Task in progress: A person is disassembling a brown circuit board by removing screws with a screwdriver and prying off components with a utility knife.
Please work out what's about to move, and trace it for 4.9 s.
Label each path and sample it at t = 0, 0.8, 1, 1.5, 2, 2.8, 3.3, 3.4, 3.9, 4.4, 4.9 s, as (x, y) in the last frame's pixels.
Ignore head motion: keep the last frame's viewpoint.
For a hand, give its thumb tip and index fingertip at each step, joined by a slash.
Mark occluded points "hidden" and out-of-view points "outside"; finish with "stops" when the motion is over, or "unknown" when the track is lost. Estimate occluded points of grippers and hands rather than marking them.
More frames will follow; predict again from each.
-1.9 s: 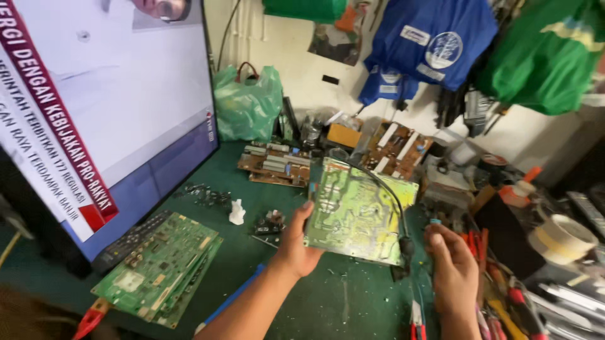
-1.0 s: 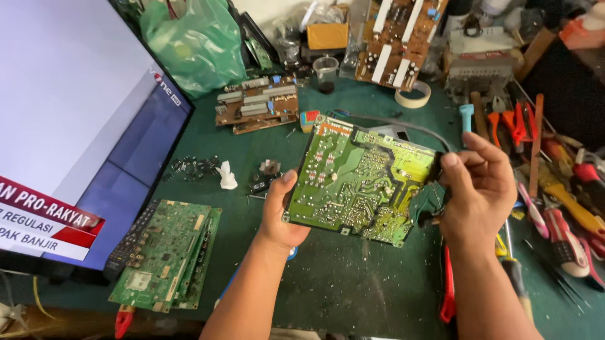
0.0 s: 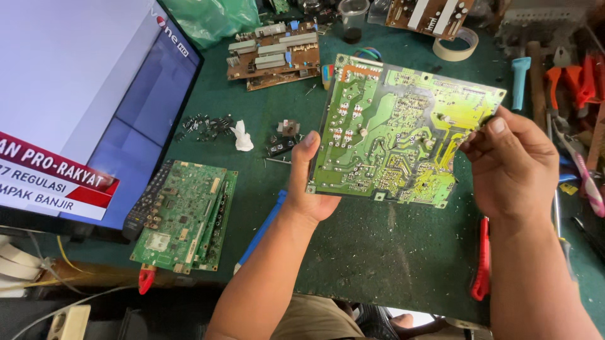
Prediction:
brown circuit board with green underside: (397, 133) (399, 134) (404, 133) (404, 130) (405, 130) (396, 135) (395, 136) (396, 139) (417, 140) (411, 306) (385, 259)
left hand: (314, 134)/(356, 122) (316, 136)/(356, 123) (323, 143)/(357, 130) (318, 135)/(354, 121) (316, 134)/(358, 121) (310, 134)/(347, 114) (311, 139)/(344, 114) (315, 139)/(340, 111) (326, 159)/(356, 135) (350, 311)/(378, 301) (318, 274)/(342, 266)
right hand: (494, 125)/(496, 114) (494, 125)/(498, 112) (497, 123)/(498, 116) (505, 121)/(485, 115) (494, 127)/(493, 109) (491, 130)/(499, 114) (489, 131)/(499, 115) (491, 132)/(498, 114) (510, 140)/(532, 110) outside/(499, 325) (448, 316)/(445, 300)

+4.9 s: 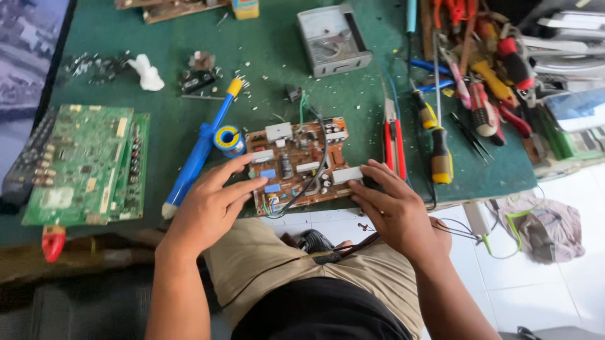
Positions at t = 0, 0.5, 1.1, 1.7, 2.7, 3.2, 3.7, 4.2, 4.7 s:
long screwdriver with black and yellow handle: (439, 104) (436, 101) (417, 227) (405, 237) (404, 221) (392, 230) (407, 220) (411, 210) (413, 212)
left hand: (243, 196)/(264, 182) (312, 192)/(332, 181) (326, 160)/(317, 156) (307, 138)/(313, 120) (299, 134)/(307, 122) (308, 113)/(299, 122) (309, 121)/(312, 111) (308, 124)/(312, 117) (306, 125)/(313, 121)
right hand: (356, 199)/(351, 186) (433, 158)/(458, 133) (432, 284)/(453, 259) (433, 292)/(438, 266) (438, 267)/(438, 245) (435, 277)/(421, 242) (446, 262)/(431, 241) (430, 242)/(433, 225) (426, 249)/(446, 209)

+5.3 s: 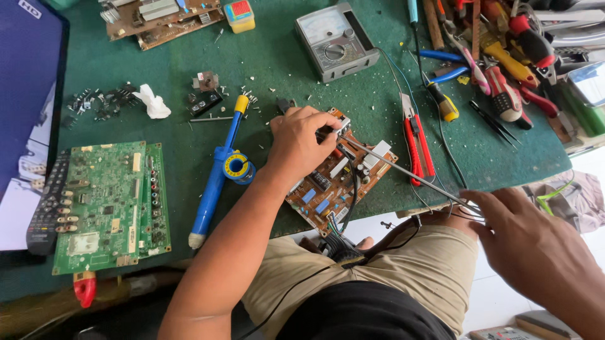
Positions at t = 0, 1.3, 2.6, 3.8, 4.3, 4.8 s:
long screwdriver with black and yellow handle: (450, 196) (460, 184) (466, 185) (465, 208) (453, 200) (463, 201)
right hand: (475, 224)/(472, 203) (413, 174)/(428, 166) (451, 169)/(444, 170) (507, 245)/(495, 222) (495, 234)/(482, 216) (516, 229)/(492, 207)

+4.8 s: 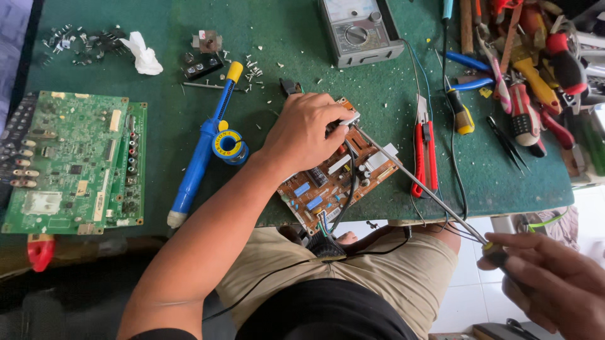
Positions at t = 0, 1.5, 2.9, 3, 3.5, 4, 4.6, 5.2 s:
long screwdriver with black and yellow handle: (463, 223) (460, 206) (469, 203) (468, 202) (475, 202) (556, 139) (504, 136) (476, 230)
left hand: (342, 127)/(353, 118) (344, 127)/(357, 117) (349, 126)/(362, 124) (349, 126)/(362, 124) (348, 130)/(357, 129) (351, 104)/(347, 102) (249, 84)/(264, 72) (354, 126)/(356, 112)
right hand: (513, 262)/(492, 234) (458, 212)/(466, 219) (413, 168)/(426, 174) (410, 168)/(425, 163) (406, 161)/(415, 161) (547, 143)/(556, 129) (469, 157)/(475, 145) (504, 288)/(518, 256)

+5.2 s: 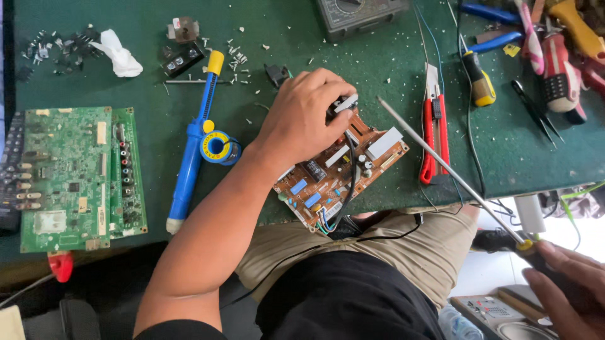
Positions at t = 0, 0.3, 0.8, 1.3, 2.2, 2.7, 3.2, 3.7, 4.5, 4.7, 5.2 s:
long screwdriver with black and yellow handle: (493, 215) (479, 221) (476, 216) (472, 218) (486, 194) (488, 191) (498, 194) (504, 184) (484, 183) (499, 176) (516, 48)
left hand: (349, 111)/(352, 94) (348, 112)/(352, 94) (346, 112)/(350, 95) (346, 112)/(354, 94) (338, 104)/(352, 96) (342, 104)/(353, 95) (347, 112)/(364, 98) (353, 109)/(367, 103) (350, 111)/(367, 100) (351, 111)/(363, 104) (346, 92)/(344, 87)
right hand: (523, 279)/(541, 245) (510, 279)/(521, 242) (506, 272)/(518, 237) (506, 271)/(514, 240) (514, 230)/(524, 198) (492, 204)/(495, 198) (464, 180)/(481, 173) (445, 163)/(459, 173) (416, 148)/(428, 140) (425, 147)/(427, 136) outside

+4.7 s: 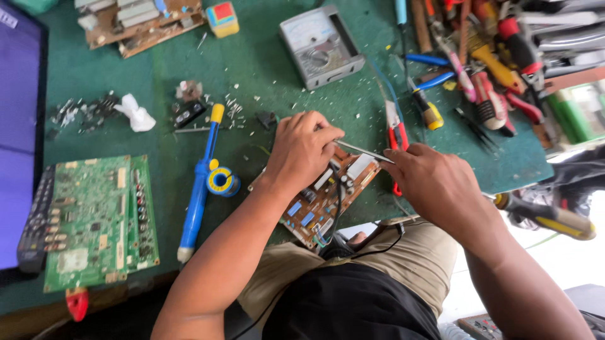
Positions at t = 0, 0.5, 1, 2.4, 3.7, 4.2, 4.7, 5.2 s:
brown circuit board with green underside: (318, 187) (316, 185) (319, 182) (290, 173) (292, 195) (295, 190) (295, 190) (289, 192)
long screwdriver with black and yellow handle: (454, 183) (443, 88) (406, 113) stops
red utility knife: (396, 142) (396, 142) (396, 142) (390, 156) (374, 170) (352, 178) (360, 177) (377, 173)
left hand: (331, 144)/(339, 137) (323, 129)/(321, 125) (238, 133)/(239, 117) (286, 226)/(304, 176) (311, 185)/(306, 175) (311, 177)/(315, 177) (310, 178)/(318, 179) (313, 177)/(317, 161)
right hand: (392, 166)/(393, 158) (426, 22)/(427, 55) (392, 85)/(394, 66) (391, 174)/(402, 153) (369, 179)/(364, 165) (354, 175)/(345, 177) (351, 170)/(337, 179) (372, 176)/(369, 151)

